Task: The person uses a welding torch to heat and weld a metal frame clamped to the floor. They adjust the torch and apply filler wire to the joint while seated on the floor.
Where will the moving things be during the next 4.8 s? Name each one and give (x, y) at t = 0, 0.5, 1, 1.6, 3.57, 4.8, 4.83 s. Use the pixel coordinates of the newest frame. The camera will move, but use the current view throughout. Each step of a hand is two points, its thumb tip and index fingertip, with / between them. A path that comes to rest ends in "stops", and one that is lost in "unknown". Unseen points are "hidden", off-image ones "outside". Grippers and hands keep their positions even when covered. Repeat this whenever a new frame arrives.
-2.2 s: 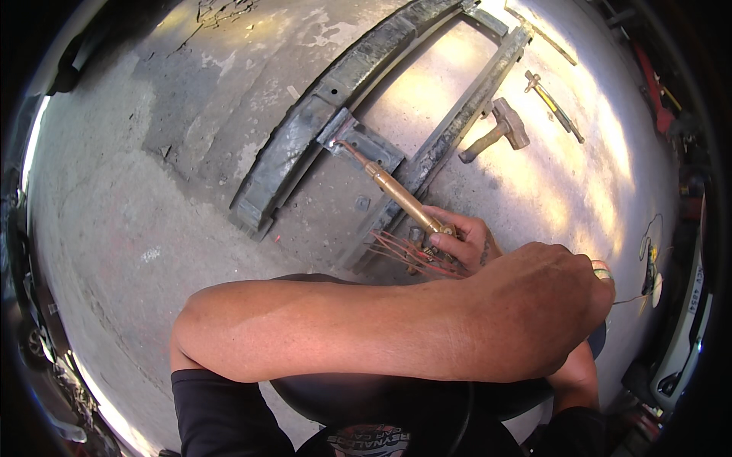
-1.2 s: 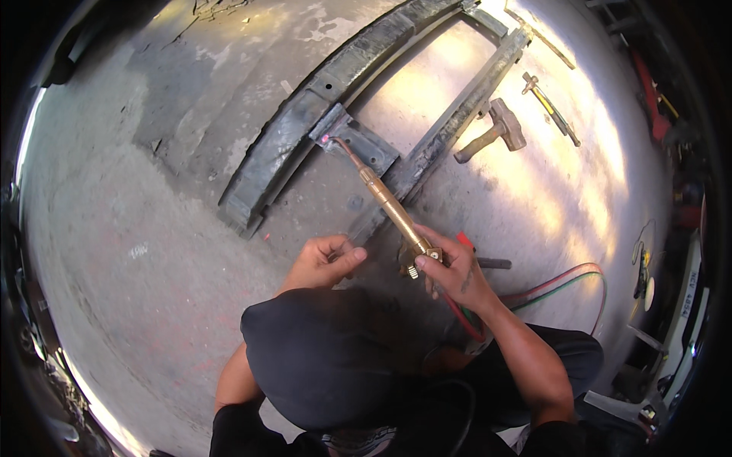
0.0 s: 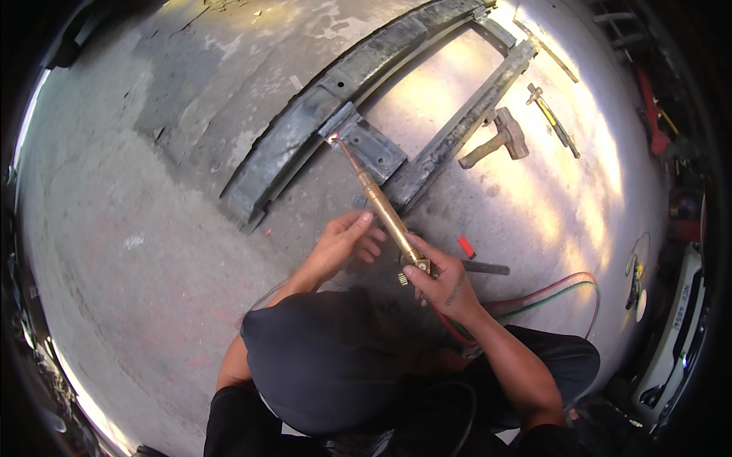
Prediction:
brass welding torch: (383, 209) (398, 192) (399, 189) (391, 196) (387, 205) (374, 198) (375, 195)
left hand: (369, 216)/(376, 220) (402, 199)/(407, 202) (402, 195)/(407, 199) (394, 198)/(399, 203) (391, 210)/(394, 214) (381, 210)/(371, 210) (383, 208)/(372, 208)
right hand: (410, 271)/(407, 238) (415, 252)/(415, 221) (413, 249)/(415, 217) (400, 260)/(405, 224) (548, 153)/(550, 147) (551, 147)/(555, 133) (551, 148)/(554, 134)

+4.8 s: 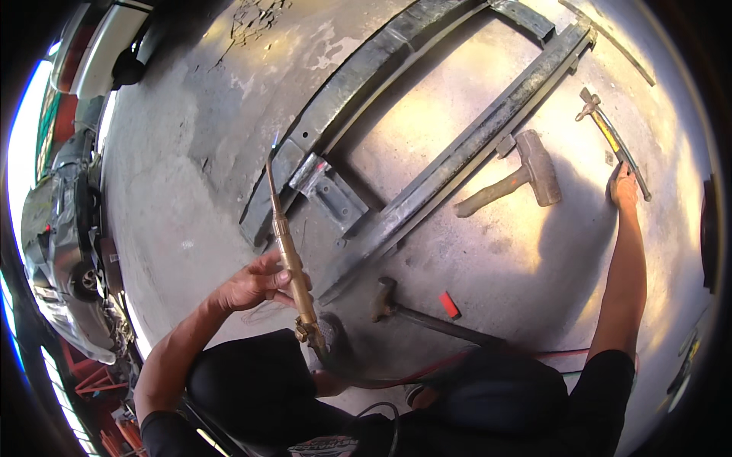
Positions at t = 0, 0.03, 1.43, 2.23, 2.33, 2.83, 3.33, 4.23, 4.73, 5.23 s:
brass welding torch: (292, 263) (293, 260) (307, 278) (297, 283) stops
yellow-handled ball-peen hammer: (605, 131) (608, 128) (268, 216) (249, 211) (257, 193) (258, 201) (266, 195) (208, 238) (254, 214) (257, 217)
left hand: (286, 277)/(295, 270) (288, 276)/(297, 268) (309, 298)/(321, 285) (299, 304)/(308, 285) (299, 306)/(307, 286) stops
right hand: (617, 169)/(623, 149) (616, 170)/(623, 150) (363, 224)/(374, 194) (339, 205)/(343, 176) (342, 201)/(349, 174) (341, 208)/(343, 181) (347, 202)/(353, 177) (303, 239)/(295, 205) (330, 221)/(328, 193) (329, 220)/(327, 194)

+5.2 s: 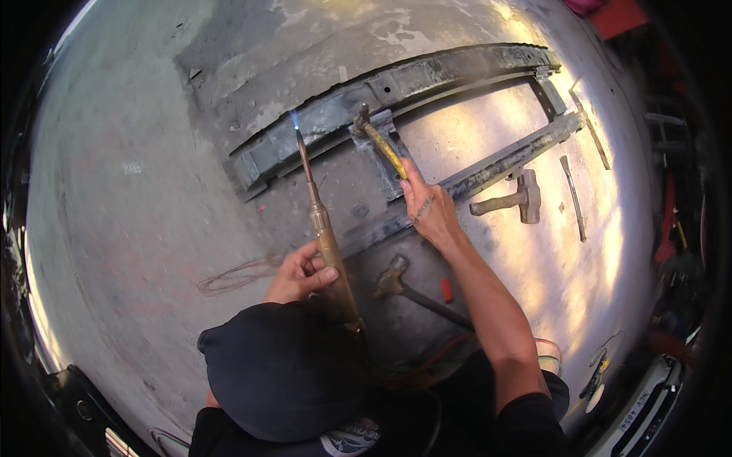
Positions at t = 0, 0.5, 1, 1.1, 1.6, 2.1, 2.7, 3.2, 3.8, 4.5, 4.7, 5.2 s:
brass welding torch: (328, 244) (330, 247) (326, 250) (323, 249) (370, 225) (450, 191) (491, 206) (503, 210) (452, 202) (445, 182) stops
bundle of copper filler wire: (237, 276) (237, 276) (237, 276) (237, 276) hidden hidden hidden hidden (232, 286) (297, 248) (302, 255) (304, 259)
yellow-handled ball-peen hammer: (383, 145) (380, 144) (437, 157) (474, 189) (505, 267) (522, 282) (522, 282) hidden hidden hidden hidden hidden
left hand: (336, 276)/(338, 248) (336, 276)/(338, 248) (332, 275)/(333, 259) (332, 275)/(332, 263) (381, 248)/(378, 237) (459, 182)/(447, 184) (500, 202)/(479, 198) (294, 246)/(285, 228) (273, 260)/(274, 255) (291, 180)/(309, 186) (293, 193)/(309, 195) (300, 200)/(312, 201)
right hand: (408, 183)/(409, 159) (406, 181)/(407, 157) (459, 194)/(461, 173) (498, 224)/(500, 206) (519, 291)/(518, 275) (460, 317)/(457, 242) (489, 304)/(493, 231) (522, 290)/(516, 231) (478, 271)/(473, 229) (468, 235)/(464, 201) stops

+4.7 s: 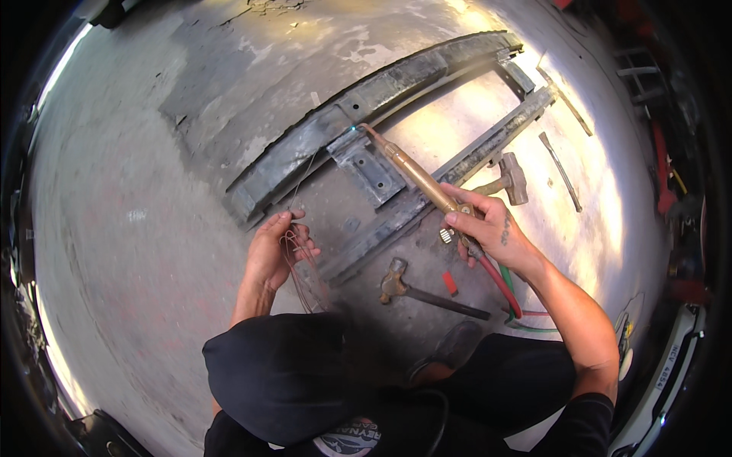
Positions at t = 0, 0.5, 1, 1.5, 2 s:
bundle of copper filler wire: (302, 266) (304, 270) (313, 259) (317, 252) (317, 252)
left hand: (286, 212)/(302, 212) (294, 219)/(305, 218) (304, 212)/(314, 210) (306, 209)/(318, 203) (307, 204)/(320, 195)
right hand: (450, 217)/(443, 191) (453, 217)/(444, 187) (454, 216)/(445, 188) (464, 207)/(451, 179) (463, 205)/(452, 179)

